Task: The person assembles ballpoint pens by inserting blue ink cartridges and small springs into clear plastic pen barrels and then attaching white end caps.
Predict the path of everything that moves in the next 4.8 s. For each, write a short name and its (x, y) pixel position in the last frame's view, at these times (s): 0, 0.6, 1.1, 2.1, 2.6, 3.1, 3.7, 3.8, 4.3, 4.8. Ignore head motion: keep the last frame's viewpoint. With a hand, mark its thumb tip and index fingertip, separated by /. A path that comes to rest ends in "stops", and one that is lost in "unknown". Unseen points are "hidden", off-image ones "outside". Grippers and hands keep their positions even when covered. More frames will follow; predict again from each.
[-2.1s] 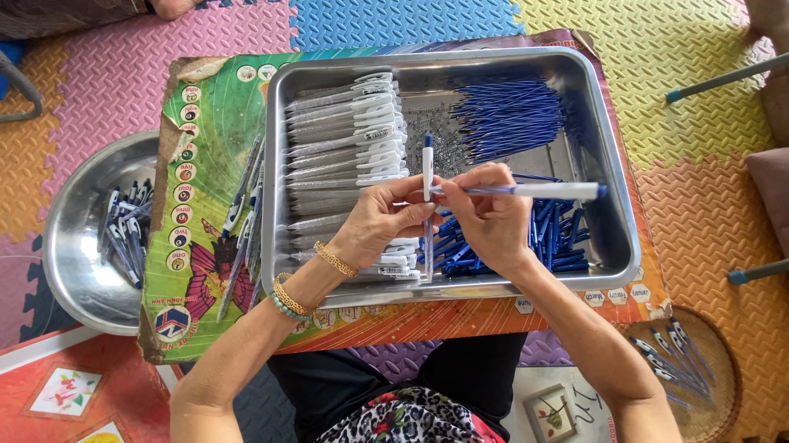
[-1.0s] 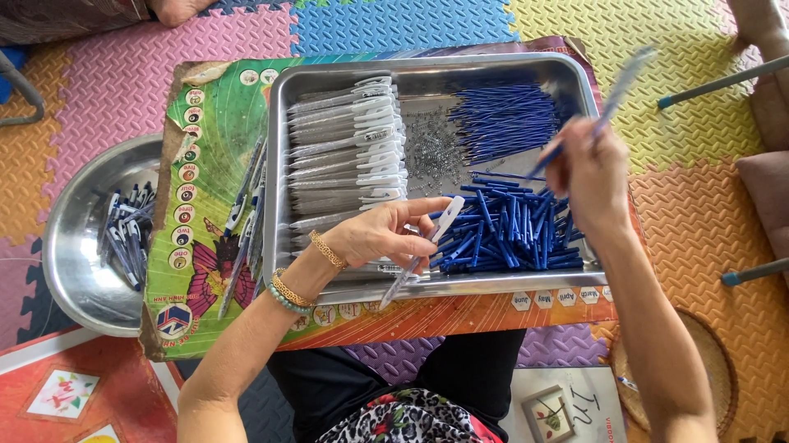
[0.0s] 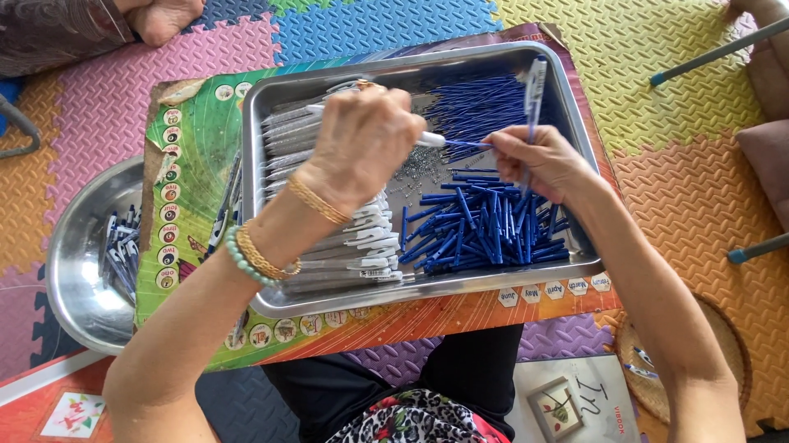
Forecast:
white and blue ballpoint pen: (531, 121) (517, 124) (502, 139) (508, 142) (540, 144) (485, 145) (530, 182) (518, 195) (507, 197) (492, 235)
clear pen with white clip: (376, 126) (358, 145) (322, 197) hidden hidden hidden hidden hidden hidden hidden
clear pen with white clip: hidden hidden hidden (235, 224) (209, 187) (409, 236) (409, 218) stops
left hand: (391, 132)/(400, 136) (368, 148)/(376, 150) (318, 203)/(328, 187) (249, 219)/(233, 209) (248, 208)/(237, 189) (383, 225)/(389, 217) (417, 224)/(423, 191) (417, 221)/(423, 194) (417, 222)/(421, 189) (414, 220)/(419, 189)
right hand: (498, 136)/(494, 144) (513, 132)/(519, 145) (514, 146)/(503, 126) (519, 152)/(507, 131) (497, 146)/(485, 164) (449, 160)/(429, 183) (476, 165)/(458, 207) (438, 201)/(445, 200) (425, 197)/(436, 194) (421, 208)/(429, 215)

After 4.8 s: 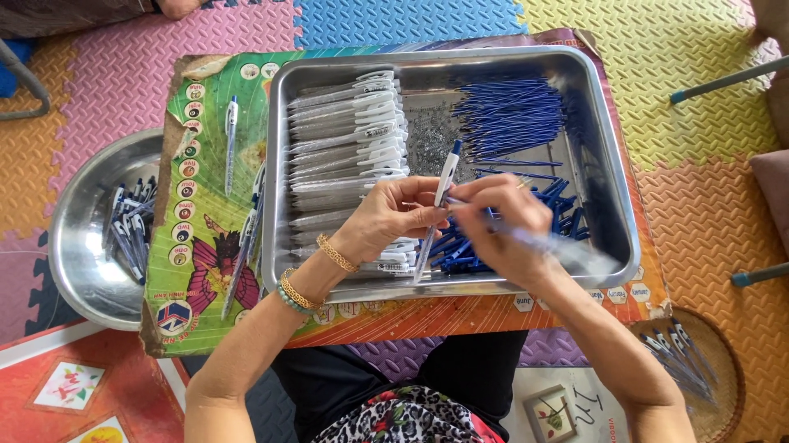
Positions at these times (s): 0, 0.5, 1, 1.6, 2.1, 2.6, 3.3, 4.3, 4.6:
white and blue ballpoint pen: (530, 236) (544, 112) (652, 137) (600, 120) (615, 106) (602, 109) (533, 139) (433, 228) (482, 182)
clear pen with white clip: (436, 212) (441, 237) (428, 262) (418, 222) (408, 144) (378, 184) hidden hidden hidden
clear pen with white clip: hidden hidden hidden hidden hidden hidden hidden (257, 234) (243, 189)
blue plastic plunger: (456, 148) (484, 177) (576, 166) (550, 147) hidden hidden hidden hidden hidden
thin blue ink cartridge: hidden hidden (515, 189) (509, 164) (516, 163) (522, 160) hidden hidden hidden
left hand: (447, 215)/(452, 185) (450, 249)/(469, 195) (443, 264)/(473, 210) (431, 231)/(459, 178) (426, 142)/(429, 144) (386, 187)/(395, 181) (315, 230)/(319, 223) (253, 236)/(252, 220) (264, 234)/(258, 207)
right hand: (458, 203)/(466, 211) (504, 141)/(492, 161) (615, 137)/(602, 143) (562, 131)/(549, 137) (573, 119)/(559, 123) (572, 130)/(574, 133) (524, 159)/(525, 155) (440, 239)/(430, 237) (450, 214)/(429, 222)

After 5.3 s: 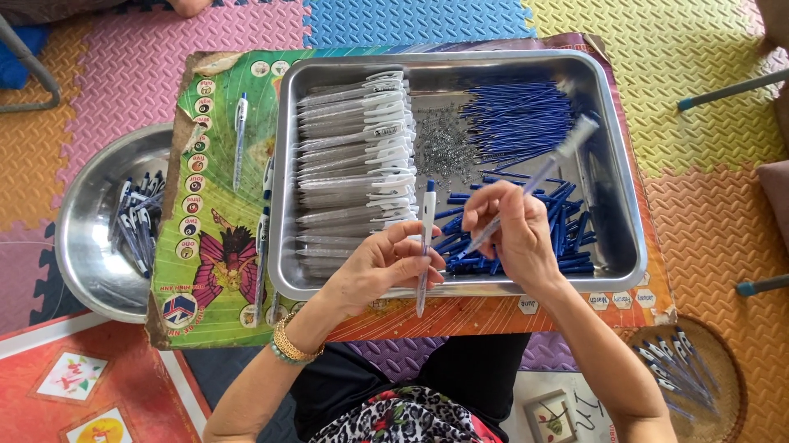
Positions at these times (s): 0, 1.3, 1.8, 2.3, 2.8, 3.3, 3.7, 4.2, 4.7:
white and blue ballpoint pen: (533, 185) (497, 281) (501, 155) (508, 190) (496, 139) (554, 105) (534, 124) (531, 145) (596, 123)
clear pen with white clip: (425, 250) (420, 249) (436, 276) (409, 268) (421, 158) (385, 120) (381, 193) hidden hidden
thin blue ink cartridge: hidden hidden hidden hidden (481, 177) (490, 141) hidden hidden hidden
left hand: (430, 262)/(441, 229) (426, 252)/(431, 219) (440, 283)/(459, 246) (412, 273)/(435, 229) (442, 164)/(448, 172) (390, 123)/(399, 127) (381, 196)/(390, 190) (452, 200)/(453, 191) (347, 125)/(355, 106)
right hand: (515, 185)/(469, 209) (432, 246)/(431, 246) (466, 197)/(464, 215) (512, 211)/(516, 225) (486, 159)/(463, 169) (530, 137)/(527, 135) (538, 147)/(534, 144) (514, 171)/(509, 165) (568, 120)/(556, 127)

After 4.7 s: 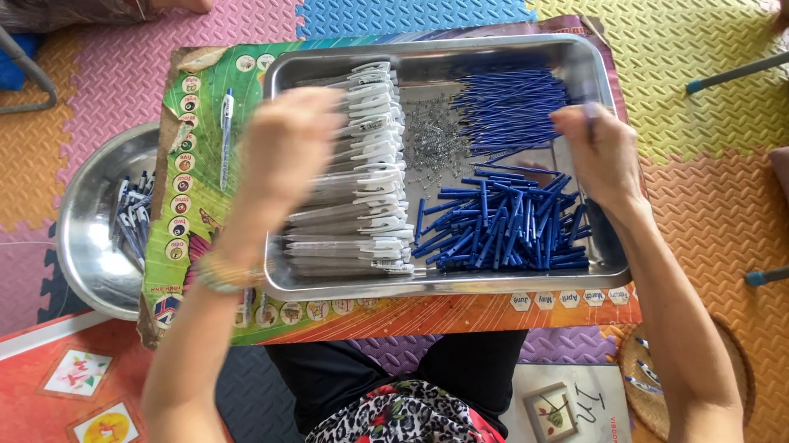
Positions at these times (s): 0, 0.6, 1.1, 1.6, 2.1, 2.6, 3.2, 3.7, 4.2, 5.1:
white and blue ballpoint pen: (592, 113) (604, 152) (609, 134) (542, 188) (530, 199) (528, 218) (493, 149) (647, 90) (540, 127) (607, 73)
clear pen with white clip: (226, 139) (244, 132) (207, 120) (418, 216) (422, 218) (419, 224) (408, 248) (406, 284) (406, 277) (364, 198)
thin blue ink cartridge: hidden hidden hidden hidden hidden hidden hidden (514, 166) (480, 194) hidden
left hand: (332, 123)/(339, 103) (251, 153)/(226, 131) (226, 135)/(198, 90) (422, 222)/(436, 183) (429, 228)/(438, 191) (437, 230)/(434, 201) (413, 250)/(432, 222) (418, 288)/(446, 216) (419, 278)/(451, 217) (373, 202)/(383, 194)
right hand: (562, 112)/(550, 118) (550, 138)/(537, 139) (569, 141)/(558, 127) (464, 195)/(471, 185) (445, 202)/(454, 195) (444, 202)/(445, 210) (455, 183)/(434, 177) (595, 110)/(572, 124) (513, 166)/(494, 157) (561, 103)/(552, 109)

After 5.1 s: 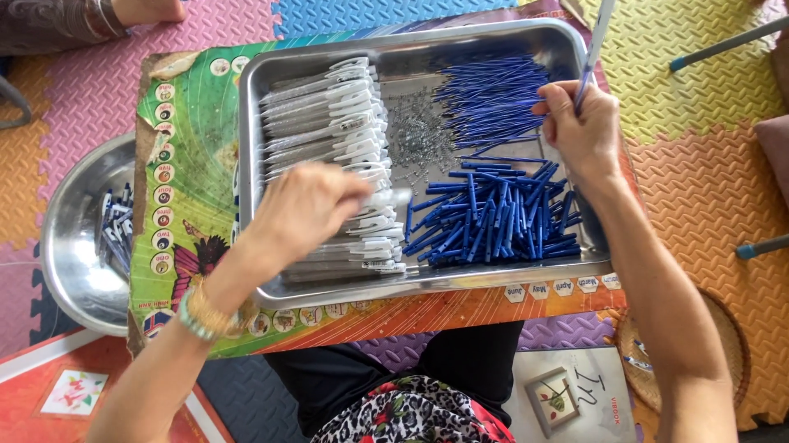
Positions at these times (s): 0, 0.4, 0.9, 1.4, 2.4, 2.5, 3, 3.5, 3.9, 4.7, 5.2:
white and blue ballpoint pen: (592, 59) (578, 72) (581, 73) (492, 138) (515, 197) (504, 200) (507, 198) (466, 288) (504, 156) (523, 139) (552, 80)
clear pen with white clip: hidden hidden (238, 273) (199, 238) (393, 219) (397, 223) (400, 225) (401, 225) (408, 254) (397, 215) (366, 133)
thin blue ink cartridge: hidden hidden hidden hidden hidden hidden hidden hidden hidden (462, 181) (471, 121)
left hand: (361, 204)/(370, 196) (312, 224)/(319, 206) (251, 232)/(244, 218) (159, 188)/(161, 163) (401, 219)/(405, 176) (406, 223)/(410, 182) (408, 232)/(410, 193) (415, 222)/(417, 191) (423, 258)/(439, 223) (406, 219)/(427, 193) (372, 129)/(386, 133)
right hand: (546, 92)/(538, 99) (555, 87)/(548, 91) (557, 91)/(543, 110) (468, 172)/(445, 197) (425, 210)/(426, 208) (419, 208)/(424, 203) (419, 207)/(426, 200) (414, 229)/(413, 235) (443, 192)/(438, 195) (491, 174)/(480, 163) (519, 102)/(511, 112)

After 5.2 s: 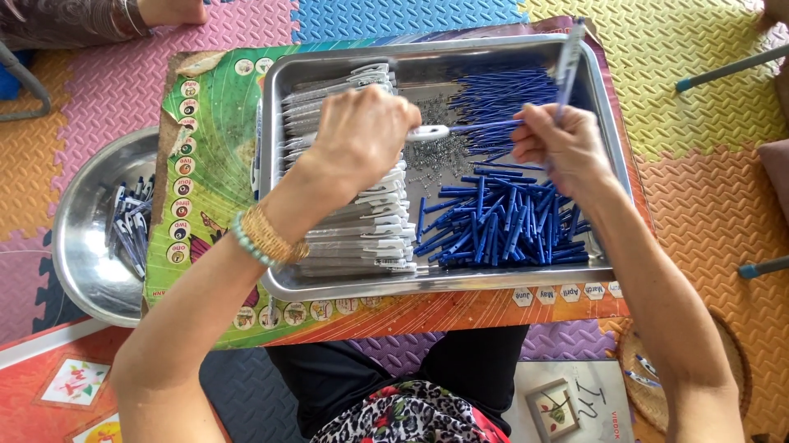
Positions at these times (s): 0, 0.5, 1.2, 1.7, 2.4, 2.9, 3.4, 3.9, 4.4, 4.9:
white and blue ballpoint pen: (563, 89) (548, 94) (600, 72) (593, 73) (571, 108) (580, 82) (585, 81) (606, 109) (522, 186) (505, 193)
clear pen with white clip: (382, 133) (380, 113) (386, 124) (384, 171) hidden hidden hidden hidden hidden hidden
clear pen with white clip: hidden hidden hidden hidden hidden hidden (238, 226) (200, 199) (396, 220) (405, 226)
left hand: (389, 128)/(402, 133) (396, 134)/(393, 128) (398, 129)/(398, 130) (384, 178)/(391, 168) (350, 255)/(358, 231) (253, 223)/(244, 202) (254, 240)/(241, 220) (216, 217)/(229, 215) (401, 229)/(409, 198) (412, 238)/(418, 195)
right hand: (531, 108)/(522, 118) (529, 111)/(528, 117) (571, 92)/(555, 112) (567, 94)/(551, 112) (553, 104)/(550, 102) (556, 99)/(551, 103) (562, 98)/(542, 139) (553, 109)/(536, 139) (442, 203)/(452, 196) (423, 207)/(431, 201)

